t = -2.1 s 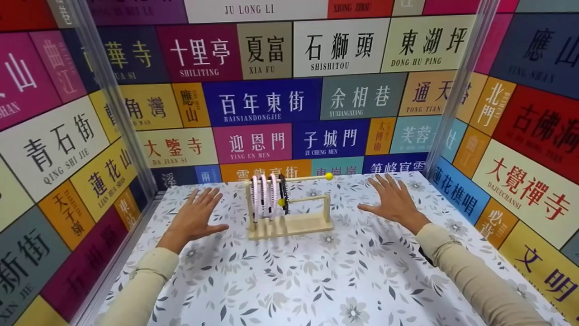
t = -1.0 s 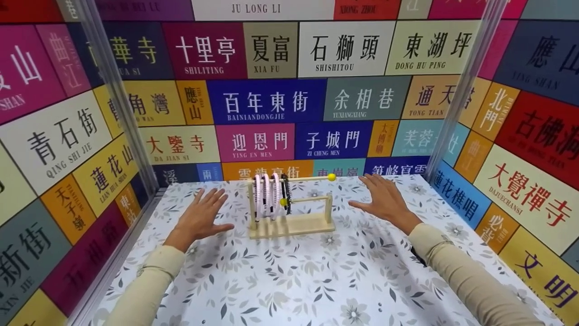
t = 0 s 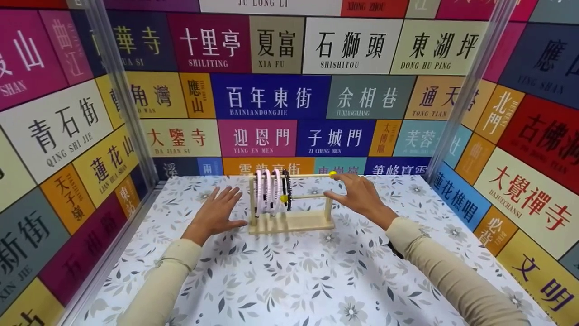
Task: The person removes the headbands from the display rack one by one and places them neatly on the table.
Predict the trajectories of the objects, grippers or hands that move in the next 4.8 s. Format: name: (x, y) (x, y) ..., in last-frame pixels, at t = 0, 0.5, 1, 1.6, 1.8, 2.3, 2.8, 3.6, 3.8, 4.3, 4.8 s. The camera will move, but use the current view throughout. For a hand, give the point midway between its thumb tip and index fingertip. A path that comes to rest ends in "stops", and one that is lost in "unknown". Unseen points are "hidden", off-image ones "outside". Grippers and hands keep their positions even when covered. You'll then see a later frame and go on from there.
black headband: (288, 188) (288, 188) (288, 188) (288, 188) (288, 188) (287, 187) (287, 186) (289, 184) (292, 182) (301, 178) (315, 175)
right hand: (334, 182) (320, 181) (307, 187) (297, 191) (295, 192) (294, 193) (297, 191) (300, 191) (304, 189) (314, 183) (329, 179)

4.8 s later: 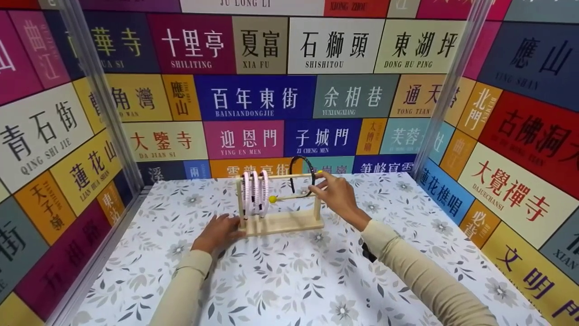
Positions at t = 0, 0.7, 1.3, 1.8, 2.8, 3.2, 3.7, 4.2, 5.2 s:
black headband: (303, 175) (330, 164) (342, 175) (340, 194) (340, 200) (340, 201) (338, 204) (338, 207) (336, 208)
right hand: (317, 178) (345, 168) (359, 176) (359, 194) (360, 199) (360, 201) (359, 204) (360, 204) (359, 193)

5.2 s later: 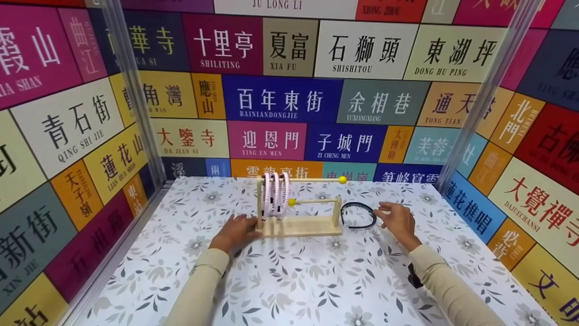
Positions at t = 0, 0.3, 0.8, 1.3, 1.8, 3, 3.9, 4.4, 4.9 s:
pale pink headband: (285, 193) (285, 193) (285, 193) (285, 193) (285, 193) (285, 193) (285, 192) (286, 189) (291, 181)
right hand: (381, 202) (373, 197) (357, 192) (341, 191) (321, 197) (293, 202) (290, 204) (298, 199) (304, 192)

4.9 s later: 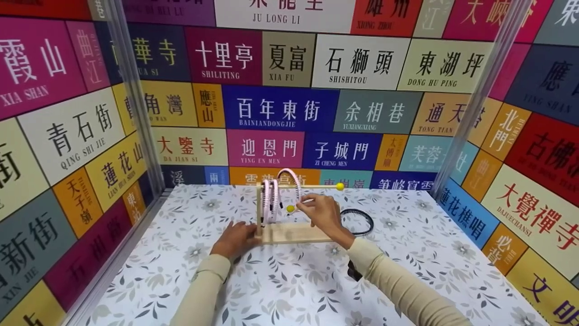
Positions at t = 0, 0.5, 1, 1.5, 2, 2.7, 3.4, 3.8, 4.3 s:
pale pink headband: (289, 187) (295, 183) (310, 180) (325, 171) (341, 169) (366, 183) (387, 203) (391, 217) (396, 221)
right hand: (303, 198) (310, 193) (324, 189) (340, 183) (357, 181) (382, 193) (405, 211) (409, 221) (414, 224)

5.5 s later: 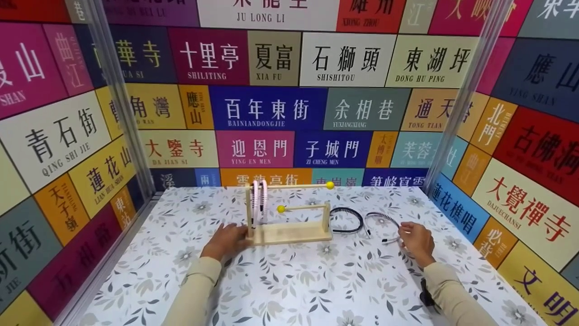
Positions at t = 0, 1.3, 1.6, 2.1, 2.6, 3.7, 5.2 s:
pale pink headband: (264, 200) (264, 200) (264, 200) (264, 200) (264, 200) (265, 200) (279, 189)
right hand: (405, 222) (386, 204) (371, 198) (338, 195) (298, 198) (271, 204) (297, 194)

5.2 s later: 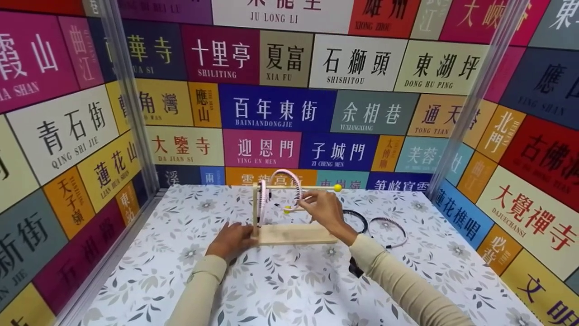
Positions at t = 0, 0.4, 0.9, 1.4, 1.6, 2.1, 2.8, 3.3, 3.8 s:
pale pink headband: (286, 189) (294, 184) (310, 181) (325, 179) (332, 178) (348, 181) (362, 204) (365, 225) (359, 240)
right hand: (304, 195) (314, 191) (329, 189) (346, 188) (353, 188) (370, 190) (386, 212) (390, 233) (385, 245)

